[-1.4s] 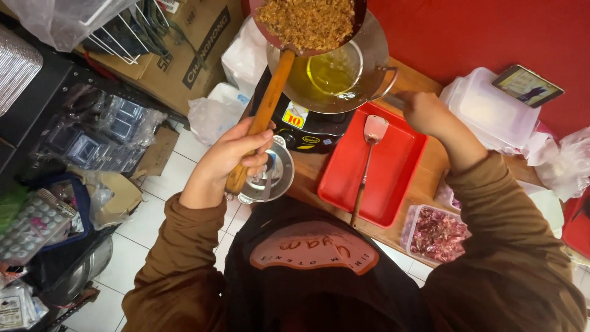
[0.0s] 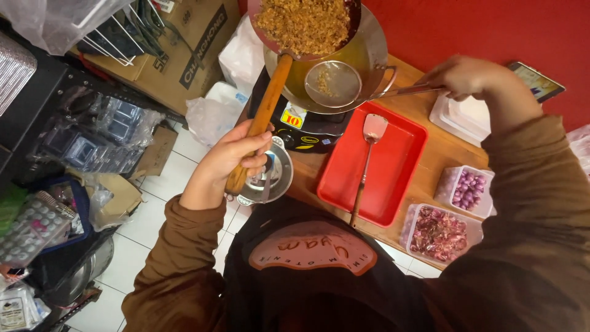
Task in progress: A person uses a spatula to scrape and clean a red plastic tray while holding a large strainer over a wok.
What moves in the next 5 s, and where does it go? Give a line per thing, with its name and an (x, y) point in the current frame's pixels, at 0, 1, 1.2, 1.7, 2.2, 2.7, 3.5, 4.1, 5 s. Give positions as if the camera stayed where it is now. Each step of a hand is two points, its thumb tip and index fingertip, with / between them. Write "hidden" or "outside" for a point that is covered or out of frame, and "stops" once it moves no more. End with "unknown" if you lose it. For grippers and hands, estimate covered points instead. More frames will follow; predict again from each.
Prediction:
large wooden-handled strainer of fried shallots: (297, 37) (304, 64) (309, 60) (311, 64) (321, 67) (317, 74) (314, 98) (348, 93) (391, 84)
small metal mesh skimmer: (355, 89) (402, 2) (362, 35) (374, 28) (402, 38) (418, 43) (348, 120) (376, 111) (408, 107)
left hand: (270, 137)/(272, 133) (278, 150)/(278, 146) (286, 145)/(286, 141) (289, 149)/(289, 141) (302, 159)/(302, 152) (300, 170)/(302, 161) (293, 186)/(295, 174) (320, 187)/(321, 174) (385, 189)/(378, 175)
right hand: (448, 95)/(418, 84) (419, 93)/(421, 71) (394, 131)/(391, 104) (398, 133)/(398, 110) (415, 139)/(418, 119) (411, 130)/(418, 107) (361, 151)/(365, 130) (388, 148)/(393, 121) (427, 135)/(422, 106)

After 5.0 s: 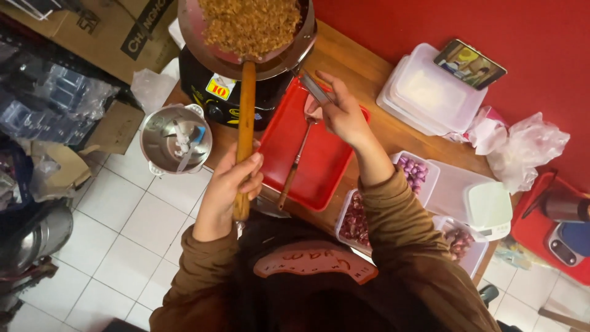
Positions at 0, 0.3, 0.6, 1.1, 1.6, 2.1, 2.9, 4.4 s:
large wooden-handled strainer of fried shallots: (250, 39) (241, 48) (230, 30) (222, 26) (229, 16) (226, 24) (227, 10) (225, 5)
small metal mesh skimmer: (302, 74) (296, 81) (289, 64) (282, 61) (287, 66) (288, 67) (285, 58) (286, 58)
left hand: (258, 155)/(259, 142) (254, 160)/(253, 148) (241, 157)/(243, 141) (231, 157)/(234, 140) (233, 153)/(235, 137) (230, 153)/(232, 139) (226, 155)/(230, 138) (221, 150)/(225, 131)
right hand: (326, 104)/(318, 73) (320, 110)/(313, 83) (318, 100)/(311, 67) (314, 98)/(309, 66) (310, 96)/(306, 67) (313, 100)/(307, 71) (312, 97)/(307, 63) (312, 93)/(308, 60)

